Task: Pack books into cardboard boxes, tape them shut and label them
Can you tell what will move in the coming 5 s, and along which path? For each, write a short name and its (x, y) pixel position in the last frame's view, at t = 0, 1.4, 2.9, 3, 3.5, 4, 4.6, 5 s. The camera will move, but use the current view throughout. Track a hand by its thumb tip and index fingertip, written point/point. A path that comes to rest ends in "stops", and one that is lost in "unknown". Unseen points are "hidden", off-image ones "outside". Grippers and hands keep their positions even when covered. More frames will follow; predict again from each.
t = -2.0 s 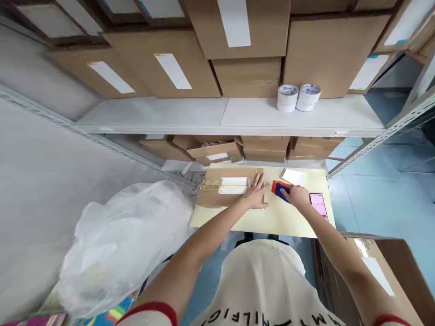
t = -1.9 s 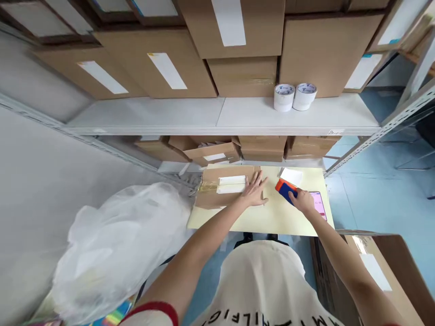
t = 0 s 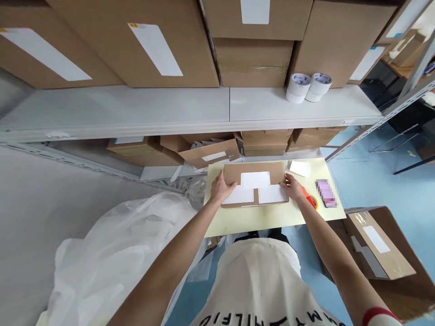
small cardboard box with white labels: (255, 184) (261, 189) (261, 189) (261, 189) (262, 190) (260, 190) (254, 191) (256, 191)
orange and blue tape dispenser: (309, 199) (311, 195) (310, 194) (311, 195) (297, 221) (290, 222) (277, 222) (285, 186)
left hand: (234, 183)/(222, 170) (312, 182)/(305, 184) (303, 182)/(302, 184) (303, 183)/(302, 185) (281, 187)/(278, 186) (279, 192)/(284, 185) (269, 196)/(271, 188) (272, 167)/(264, 162)
right hand: (284, 183)/(285, 175) (314, 199)/(311, 204) (313, 194)/(310, 206) (315, 194)/(308, 206) (302, 217)/(294, 228) (293, 217)/(287, 227) (279, 217)/(274, 219) (287, 181)/(283, 184)

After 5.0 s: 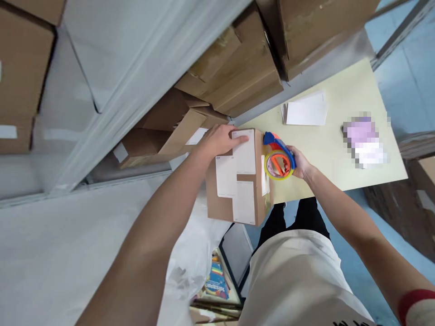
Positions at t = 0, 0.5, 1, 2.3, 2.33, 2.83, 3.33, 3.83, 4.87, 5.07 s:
small cardboard box with white labels: (237, 177) (237, 181) (238, 181) (215, 172) (215, 172) (215, 169) (228, 163) (231, 163) (215, 164) (216, 160)
orange and blue tape dispenser: (279, 158) (273, 150) (295, 198) (268, 149) (270, 153) (274, 193) (276, 176) (278, 158) (263, 131) (268, 137)
left hand: (246, 138)/(239, 127) (272, 200)/(270, 167) (274, 192)/(268, 169) (247, 191)/(225, 149) (247, 191)/(224, 149) (247, 182)/(220, 145) (247, 193)/(229, 154) (249, 190)/(231, 153) (244, 187)/(224, 154) (245, 182)/(225, 149)
right hand: (285, 145)/(278, 151) (273, 152)/(275, 138) (306, 210)/(296, 182) (276, 158)/(269, 139) (279, 164)/(272, 143) (278, 203)/(281, 179) unknown

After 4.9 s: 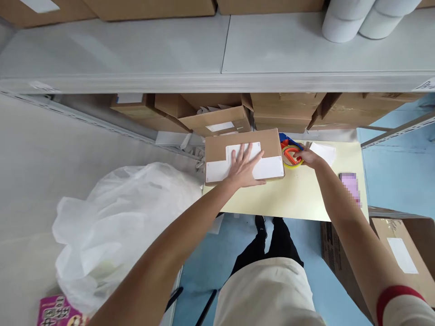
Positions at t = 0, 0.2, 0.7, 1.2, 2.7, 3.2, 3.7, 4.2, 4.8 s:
small cardboard box with white labels: (244, 157) (245, 154) (245, 155) (245, 157) (245, 157) (243, 158) (262, 181) (263, 178) (254, 182)
orange and blue tape dispenser: (292, 151) (294, 157) (271, 204) (279, 209) (305, 29) stops
left hand: (264, 185)/(260, 152) (264, 181)/(262, 149) (266, 179)/(263, 148) (267, 224)/(264, 205) (249, 98)/(236, 77) (207, 179)/(214, 175) (221, 176)/(223, 174) (229, 174)/(224, 160) (303, 152)/(303, 145)
right hand: (294, 157)/(291, 145) (297, 169)/(292, 153) (283, 212)/(275, 194) (284, 227)/(288, 215) (304, 116)/(312, 94) (273, 185)/(271, 173) unknown

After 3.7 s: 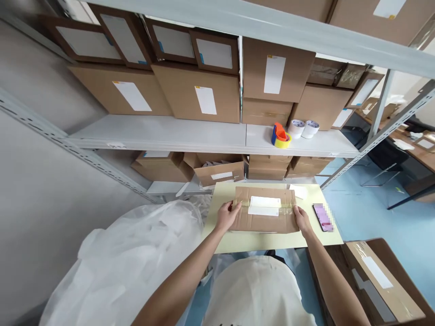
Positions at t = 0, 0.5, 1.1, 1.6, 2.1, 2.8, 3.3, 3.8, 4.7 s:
white adhesive label: hidden hidden hidden hidden hidden hidden (284, 176) (288, 186) (302, 176)
left hand: (239, 204)/(237, 205) (242, 205)/(238, 195) (287, 187)/(286, 184) (287, 188)/(284, 186) (287, 188)/(284, 187) (295, 182)/(297, 184) (284, 178)/(277, 170) (292, 181)/(293, 184) (301, 178)/(295, 178)

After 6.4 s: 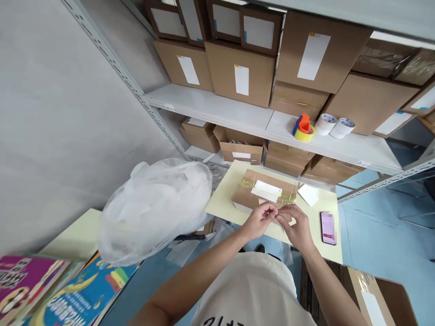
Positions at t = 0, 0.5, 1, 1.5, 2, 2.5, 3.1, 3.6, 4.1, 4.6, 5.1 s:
white adhesive label: (277, 216) (278, 202) (263, 182) (250, 160) (275, 174) (269, 184) (272, 194) (267, 207) (267, 193) stops
white label backing paper: hidden hidden hidden (253, 172) (230, 159) hidden hidden hidden hidden hidden hidden
left hand: (281, 212)/(276, 217) (281, 204)/(279, 208) (266, 185)/(263, 193) (246, 167)/(242, 174) (224, 154)/(223, 155) (236, 160)/(235, 150) (259, 194)/(258, 197) (258, 200)/(252, 206) (256, 189)/(251, 180) (255, 190)/(250, 178) (257, 202)/(263, 188)
right hand: (277, 215)/(277, 214) (282, 210)/(275, 204) (265, 193)/(260, 187) (263, 172)/(261, 178) (282, 182)/(282, 190) (276, 189)/(277, 195) (281, 206)/(282, 197) (283, 206)/(279, 209) (277, 192)/(277, 193) (275, 196)/(275, 196) (269, 203)/(277, 192)

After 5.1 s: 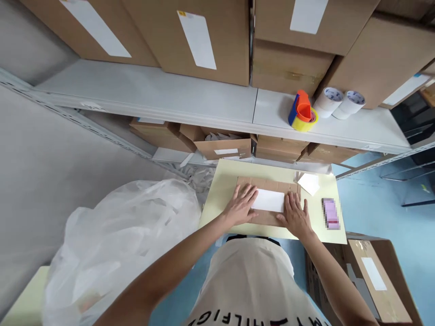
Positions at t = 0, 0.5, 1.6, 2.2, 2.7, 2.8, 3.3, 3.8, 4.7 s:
small cardboard box with white labels: (267, 201) (266, 200) (294, 210) outside outside outside hidden hidden hidden
white adhesive label: (268, 200) (267, 199) (298, 209) outside outside outside hidden hidden hidden
left hand: (260, 213)/(264, 194) (254, 207)/(259, 192) (280, 197)/(268, 186) outside (392, 262)/(380, 243) (378, 259)/(367, 240) (285, 255)/(281, 238) outside outside
right hand: (274, 211)/(280, 194) (277, 215)/(283, 199) (324, 227)/(325, 217) outside outside (432, 319)/outside (330, 244)/(323, 231) (201, 282)/(205, 249) outside

